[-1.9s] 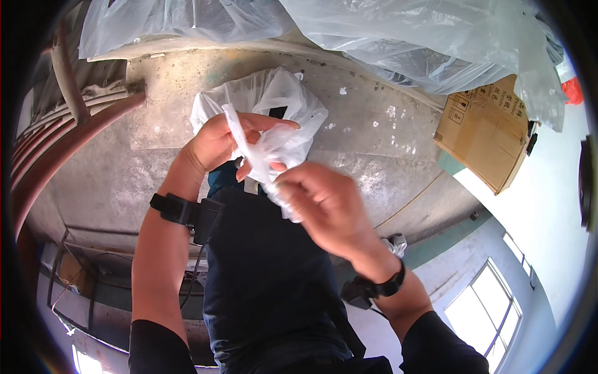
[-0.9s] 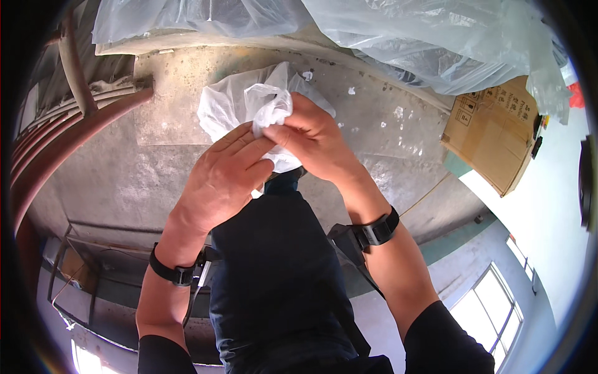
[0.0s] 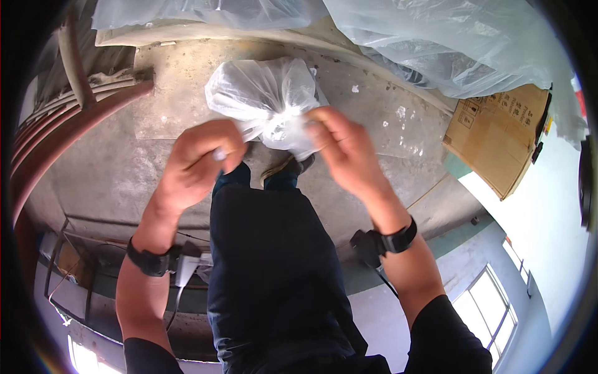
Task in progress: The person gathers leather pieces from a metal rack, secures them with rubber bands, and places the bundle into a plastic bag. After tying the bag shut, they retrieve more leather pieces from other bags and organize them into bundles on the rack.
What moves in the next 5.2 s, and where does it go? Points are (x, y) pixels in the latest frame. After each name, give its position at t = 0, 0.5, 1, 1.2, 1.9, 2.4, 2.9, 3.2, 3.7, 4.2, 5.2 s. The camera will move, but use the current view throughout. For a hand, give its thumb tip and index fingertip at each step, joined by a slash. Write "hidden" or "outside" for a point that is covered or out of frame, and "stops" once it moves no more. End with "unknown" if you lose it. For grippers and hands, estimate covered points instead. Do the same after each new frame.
white plastic bag: (264, 99) (259, 89) (254, 85) (251, 85) (263, 88) (262, 92) (262, 96) (266, 93) (267, 91) (211, 96) (211, 96)
left hand: (220, 153)/(224, 163) (282, 119)/(292, 108) (298, 118)/(296, 102) (280, 101)/(283, 91) (271, 115)/(274, 109) (262, 115)/(254, 117) (268, 120)/(271, 132) (268, 121)/(271, 134) (288, 122)/(299, 112) (242, 147)/(240, 135) (132, 204)/(136, 192)
right hand: (310, 124)/(306, 116) (314, 96)/(303, 94) (287, 92)/(273, 71) (294, 108)/(274, 86) (289, 104)/(294, 106) (284, 124)/(279, 118) (305, 121)/(301, 105) (314, 116)/(307, 107) (315, 137)/(305, 132) (237, 182)/(216, 177) (343, 301)/(340, 295)

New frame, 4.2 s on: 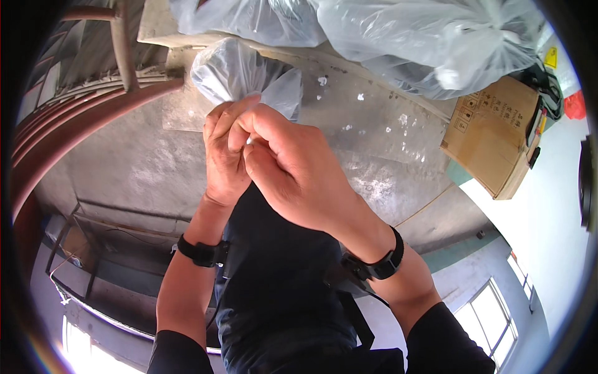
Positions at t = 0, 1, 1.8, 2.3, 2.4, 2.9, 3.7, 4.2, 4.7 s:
left hand: (261, 134)/(260, 125) (155, 185)/(159, 175) (415, 199)/(409, 190) (456, 220)/(453, 213) (456, 235)/(454, 229) (452, 242)/(449, 237) (405, 270)/(402, 268) (397, 263)/(393, 261) (395, 259)/(391, 258)
right hand: (260, 148)/(247, 142) (342, 295)/(339, 290) (334, 285)/(332, 279) (355, 293)/(354, 288) (362, 291)/(361, 285) (370, 289)/(368, 286) (395, 261)/(389, 261) (392, 260)/(388, 258) (400, 279)/(398, 278)

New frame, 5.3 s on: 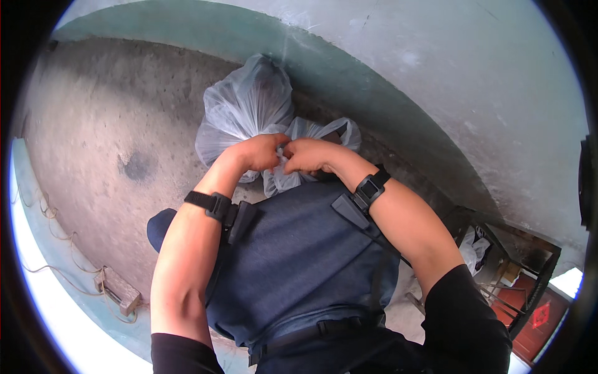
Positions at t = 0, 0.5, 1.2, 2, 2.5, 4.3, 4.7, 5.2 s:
translucent plastic bag of leather bundles: (316, 157) (315, 154) (307, 161) (324, 168) (325, 176) (416, 203) (414, 205) (428, 211)
few loose brown leather pieces: hidden hidden hidden hidden hidden (448, 202) (448, 202) (435, 188)
left hand: (276, 162)/(288, 143) (276, 158)/(280, 146) (247, 99)/(248, 90) (307, 167)/(312, 163) (310, 165)/(313, 161) (419, 185)/(405, 187) (424, 184)/(425, 180) (423, 195)/(429, 173)
right hand: (286, 170)/(289, 166) (294, 157)/(299, 159) (319, 127)/(320, 139) (332, 178)/(330, 166) (322, 175)/(333, 171) (449, 251)/(445, 258) (430, 264)/(434, 263) (411, 204)/(416, 191)

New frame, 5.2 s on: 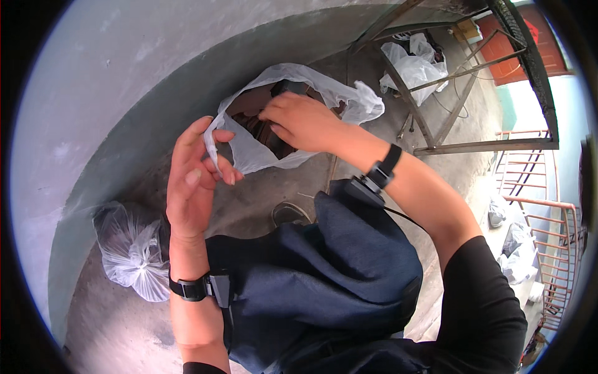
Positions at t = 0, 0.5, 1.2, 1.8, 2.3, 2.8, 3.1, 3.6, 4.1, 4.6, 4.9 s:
translucent plastic bag of leather bundles: (285, 120) (280, 117) (288, 116) (297, 129) (294, 108) (307, 107) (301, 107) (292, 112) (301, 119) stops
few loose brown leather pieces: (250, 104) (247, 102) (395, 141) (314, 79) (237, 181) (280, 144) (276, 124) (257, 144) (228, 107) (359, 100) (380, 128)
banded bundle of brown leather pieces: (318, 100) (318, 100) (318, 100) (318, 100) (318, 100) (318, 100) (318, 100) (304, 96) (327, 65) (368, 59) (412, 76)
left hand: (196, 173)/(209, 117) (189, 172)/(201, 121) (194, 141)/(203, 109) (243, 124)/(260, 98) (213, 165)/(227, 159) (245, 134)/(258, 138) (245, 121)/(257, 127) (244, 149)/(251, 157) (221, 108)/(224, 108) (279, 78)/(326, 91) (284, 78)/(337, 92)
right hand: (276, 131)/(264, 117) (261, 99)/(247, 91) (397, 138)/(382, 131) (297, 92)/(294, 93) (263, 147)/(249, 143) (276, 128)/(260, 111) (277, 135)/(248, 111) (280, 146)/(252, 124) (321, 101)/(308, 55) (349, 91)/(325, 54) (358, 115)/(360, 43)

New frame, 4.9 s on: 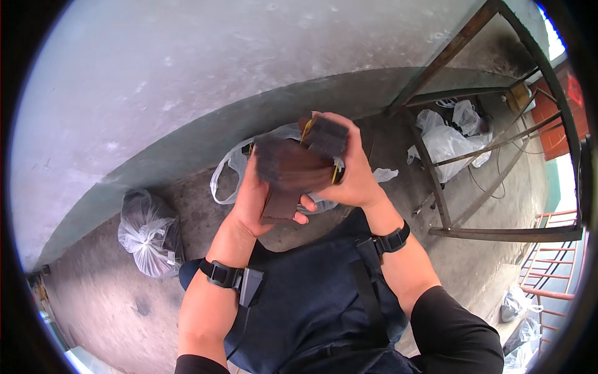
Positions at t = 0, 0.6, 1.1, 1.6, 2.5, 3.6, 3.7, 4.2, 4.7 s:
translucent plastic bag of leather bundles: (294, 176) (294, 176) (294, 176) (294, 176) (294, 176) (285, 168) (282, 168) (278, 164) (278, 161)
few loose brown leather pieces: (280, 201) (274, 169) (265, 159) hidden hidden hidden hidden hidden hidden
banded bundle of brown leather pieces: (304, 157) (294, 148) (298, 149) (295, 167) (546, 65) hidden hidden hidden hidden
left hand: (252, 144)/(307, 160) (282, 155)/(286, 135) (259, 147)/(268, 139) (256, 148)/(273, 147) (267, 150)/(285, 152) (209, 157)/(203, 139) (206, 158)/(201, 138) (211, 161)/(213, 142) (216, 166)/(220, 147)
right hand: (310, 185)/(325, 115) (317, 150)/(308, 123) (324, 153)/(298, 138) (301, 181)/(290, 139) unknown

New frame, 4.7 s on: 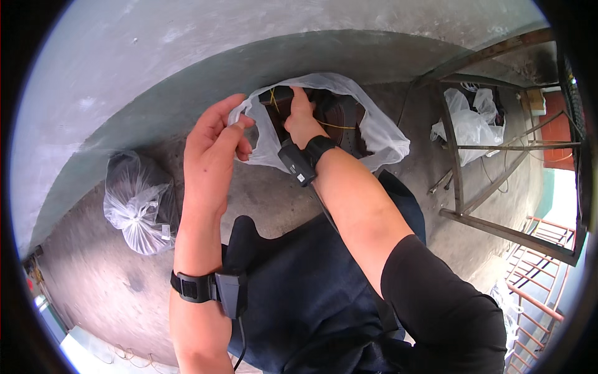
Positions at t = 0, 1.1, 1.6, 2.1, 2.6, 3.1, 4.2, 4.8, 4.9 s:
translucent plastic bag of leather bundles: (313, 124) (325, 135) (333, 130) (333, 130) (326, 132) (340, 135) (341, 131) (339, 129) (346, 129)
thick banded bundle of brown leather pieces: (285, 103) (332, 131) (360, 166) (468, 140) hidden hidden hidden hidden hidden
banded bundle of dark brown leather pieces: hidden hidden hidden hidden hidden hidden (270, 127) (286, 138) (303, 132)
left hand: (235, 127)/(240, 101) (256, 110)/(253, 90) (334, 114)/(321, 85) (320, 125)/(307, 92) (271, 126)/(261, 97) (283, 138)/(266, 103) (258, 134)/(250, 105) (276, 131)/(271, 101) (280, 124)/(275, 95)
right hand: (290, 82)/(305, 98) (367, 114)/(331, 107) (356, 112)/(322, 112) (439, 107)/(405, 83) unknown

